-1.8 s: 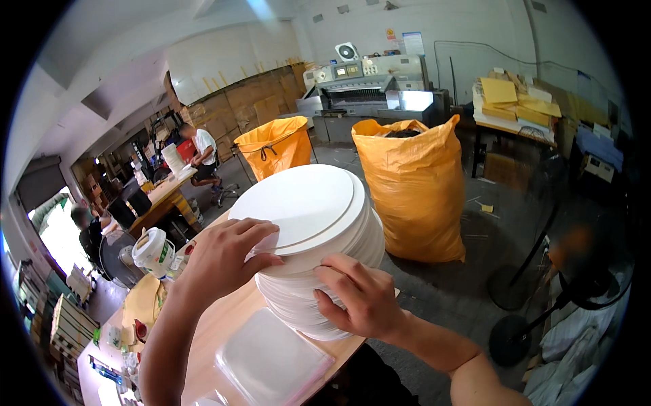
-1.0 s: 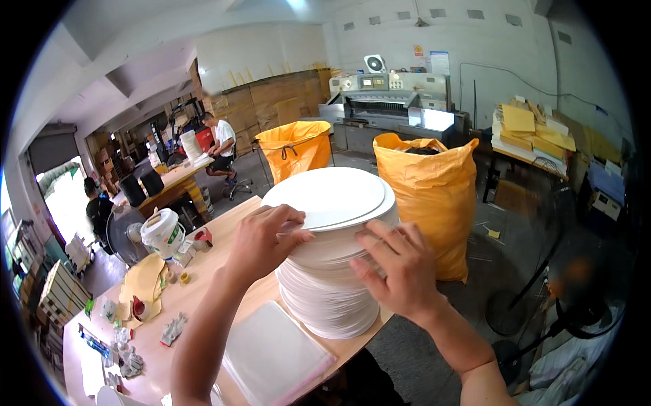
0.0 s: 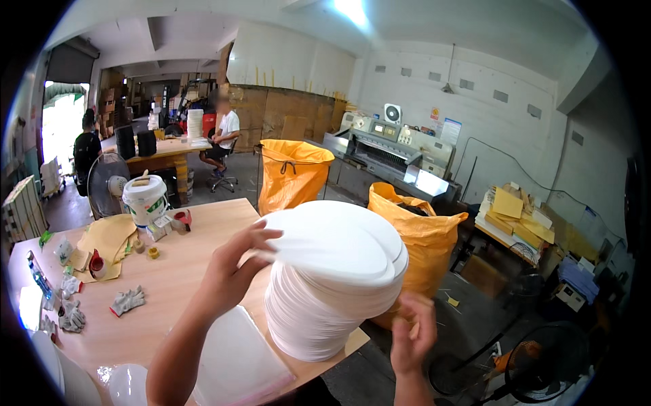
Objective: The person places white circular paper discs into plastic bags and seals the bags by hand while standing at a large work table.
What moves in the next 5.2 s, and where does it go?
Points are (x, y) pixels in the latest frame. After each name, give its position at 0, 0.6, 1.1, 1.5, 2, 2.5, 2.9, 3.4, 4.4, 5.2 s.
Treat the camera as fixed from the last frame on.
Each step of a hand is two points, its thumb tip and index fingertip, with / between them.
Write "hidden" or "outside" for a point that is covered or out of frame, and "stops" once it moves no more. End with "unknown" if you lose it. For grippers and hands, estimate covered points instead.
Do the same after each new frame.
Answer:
white paper discs: (325, 244) (253, 352) (243, 372) (244, 376) outside outside outside outside (266, 389) (266, 379)
clear plastic bag: (239, 360) (239, 360) (239, 360) (239, 360) (239, 360) (239, 360) (213, 356) (213, 357) (195, 361) (204, 368)
left hand: (268, 259)/(270, 259) (193, 379)/(187, 358) (213, 382)/(207, 374) (216, 382)/(208, 376) (208, 388)/(207, 384) (220, 394)/(215, 384) (225, 394)/(219, 382) (223, 387)/(221, 380) (201, 386)/(196, 383) outside/(230, 398)
right hand: (394, 320)/(396, 296) (288, 364)/(280, 352) (270, 372)/(271, 364) (271, 379)/(268, 372) outside outside outside outside (292, 402)/(286, 403) (286, 397)/(280, 395)

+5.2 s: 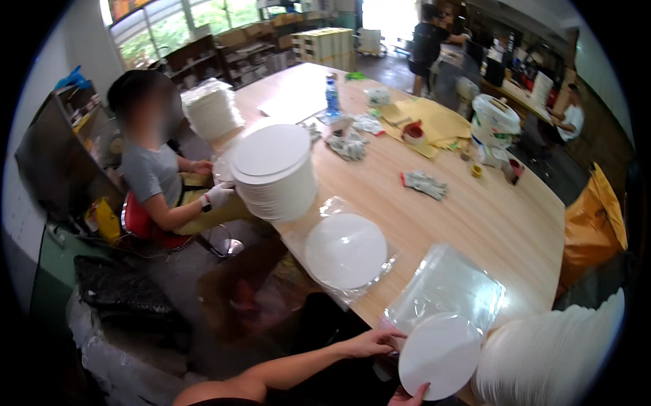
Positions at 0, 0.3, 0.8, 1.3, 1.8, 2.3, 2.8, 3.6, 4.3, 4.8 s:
white paper discs: (439, 356) (422, 356) (418, 353) (418, 347) (438, 329) (431, 335) (433, 329) stops
clear plastic bag: (442, 310) (439, 323) (433, 331) (429, 334) (444, 331) (434, 338) (433, 336) (435, 337) (427, 334) (436, 334)
left hand: (393, 349)/(406, 336) (392, 359)/(399, 355) (380, 358)/(385, 357) (367, 358)/(369, 357) (362, 350)/(367, 344) (369, 328)/(366, 337) (370, 341)/(370, 336) (400, 398)/(403, 393) (267, 309)/(271, 311) (360, 334)/(381, 337)
right hand: (427, 383)/(425, 374) (413, 384)/(410, 376) (406, 380)/(402, 372) (388, 377)/(377, 372) (398, 363)/(393, 352) (422, 378)/(412, 379) (413, 391)/(400, 390) (427, 394)/(402, 391) (429, 392)/(425, 392) (420, 387)/(423, 375)

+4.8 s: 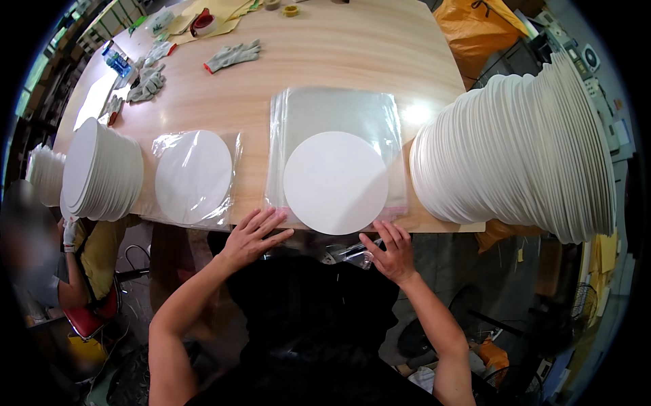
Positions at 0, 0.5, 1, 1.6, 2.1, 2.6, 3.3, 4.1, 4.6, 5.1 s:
white paper discs: (336, 183) (335, 192) (336, 170) (325, 175) (326, 177) (326, 177) (324, 179) (323, 182) (226, 146) (199, 175)
clear plastic bag: (335, 191) (333, 196) (336, 171) (329, 173) (328, 176) (327, 176) (328, 178) (323, 182) (221, 146) (197, 176)
left hand: (271, 240)/(290, 229) (272, 245)/(279, 237) (275, 217)/(282, 214) (262, 209)/(270, 216) (263, 202)/(265, 211) (268, 200)/(265, 212) (331, 221)/(314, 188) (340, 235)/(337, 199) (194, 166)/(195, 149) (214, 227)/(220, 207)
right hand: (376, 248)/(366, 236) (377, 249)/(376, 243) (383, 221)/(384, 218) (383, 209)/(380, 215) (381, 198)/(379, 212) (380, 198)/(383, 209) (377, 200)/(389, 204) (375, 177)/(375, 167) (379, 175)/(380, 164) (381, 177)/(383, 163)

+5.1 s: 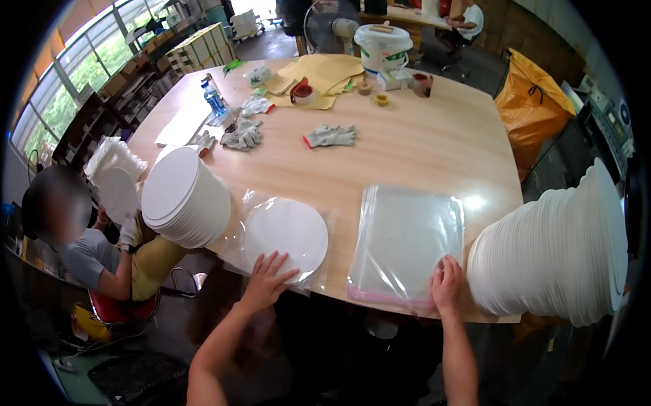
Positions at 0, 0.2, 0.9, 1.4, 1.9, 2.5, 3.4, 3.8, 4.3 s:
white paper discs: (611, 231) (611, 231) (611, 231) (611, 231) (611, 231) (617, 224) (456, 263) (426, 282) (435, 308)
left hand: (287, 287)/(298, 272) (280, 286)/(289, 272) (358, 285)/(353, 262) (361, 279)/(357, 256) (596, 270)/(624, 236) (607, 230)/(606, 208) (402, 247)/(397, 217) (398, 277)/(400, 266) (411, 300)/(409, 288)
right hand: (440, 270)/(444, 259) (428, 272)/(434, 257) (407, 252)/(424, 239) (559, 343)/(570, 337) (590, 323)/(604, 316) (583, 315)/(600, 309) (486, 314)/(485, 296) (448, 301)/(451, 289) (448, 341)/(448, 331)

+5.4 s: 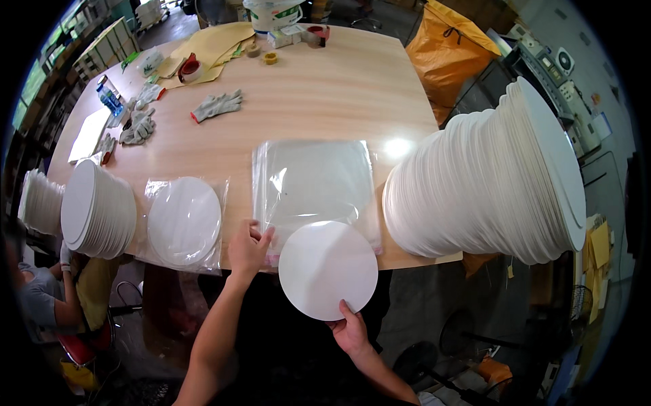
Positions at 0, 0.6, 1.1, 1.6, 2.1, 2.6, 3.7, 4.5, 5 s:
white paper discs: (328, 270) (323, 266) (309, 261) (308, 213) (309, 221) stops
clear plastic bag: (316, 203) (317, 227) (311, 235) (306, 219) (307, 227) stops
left hand: (266, 233)/(262, 229) (300, 289)/(301, 278) (297, 285)/(305, 284) (296, 287)/(306, 287) (223, 272)/(236, 277) (285, 288)/(284, 283) (158, 318)/(163, 319) (219, 294)/(219, 279) (252, 275)/(263, 264)
right hand: (343, 302)/(339, 294) (335, 298)/(328, 293) (319, 307)/(308, 308) (313, 264)/(301, 260) (360, 284)/(356, 286) (352, 284)/(343, 287) (361, 269)/(344, 282) (363, 273)/(359, 260) (352, 283)/(340, 274)

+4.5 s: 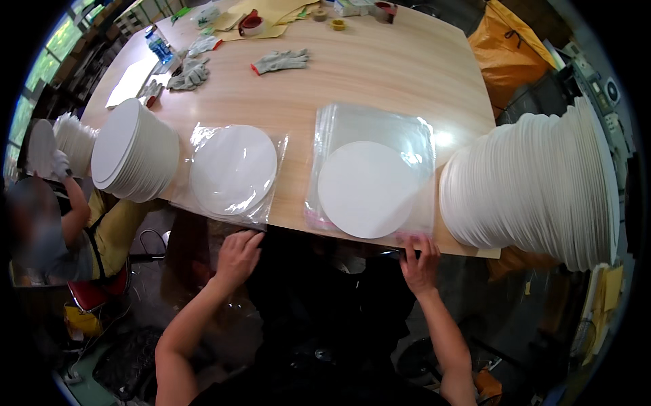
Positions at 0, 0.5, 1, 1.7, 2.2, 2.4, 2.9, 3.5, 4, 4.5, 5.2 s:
white paper discs: (366, 190) (366, 190) (365, 192) (362, 198) (362, 198) (362, 199) (363, 200) (359, 197) (359, 197) (354, 198) (246, 167)
clear plastic bag: (366, 196) (366, 196) (364, 203) (363, 198) (364, 196) (364, 197) (366, 199) (362, 199) (360, 196) (357, 197) (242, 169)
left hand: (256, 251)/(260, 236) (296, 236)/(311, 225) (294, 253)/(307, 244) (295, 218)/(297, 224) (296, 215)/(294, 223) (296, 215)/(293, 223) (298, 216)/(287, 209) (334, 246)/(318, 211) (317, 256)/(315, 247) (341, 232)/(345, 250) (217, 212)/(224, 201)
right hand: (408, 252)/(409, 236) (397, 259)/(387, 248) (398, 271)/(399, 259) (407, 232)/(402, 238) (407, 229)/(406, 240) (407, 230)/(405, 238) (407, 231)/(411, 240) (407, 231)/(411, 238) (410, 226)/(414, 232) (421, 205)/(424, 199) (416, 212)/(417, 203)

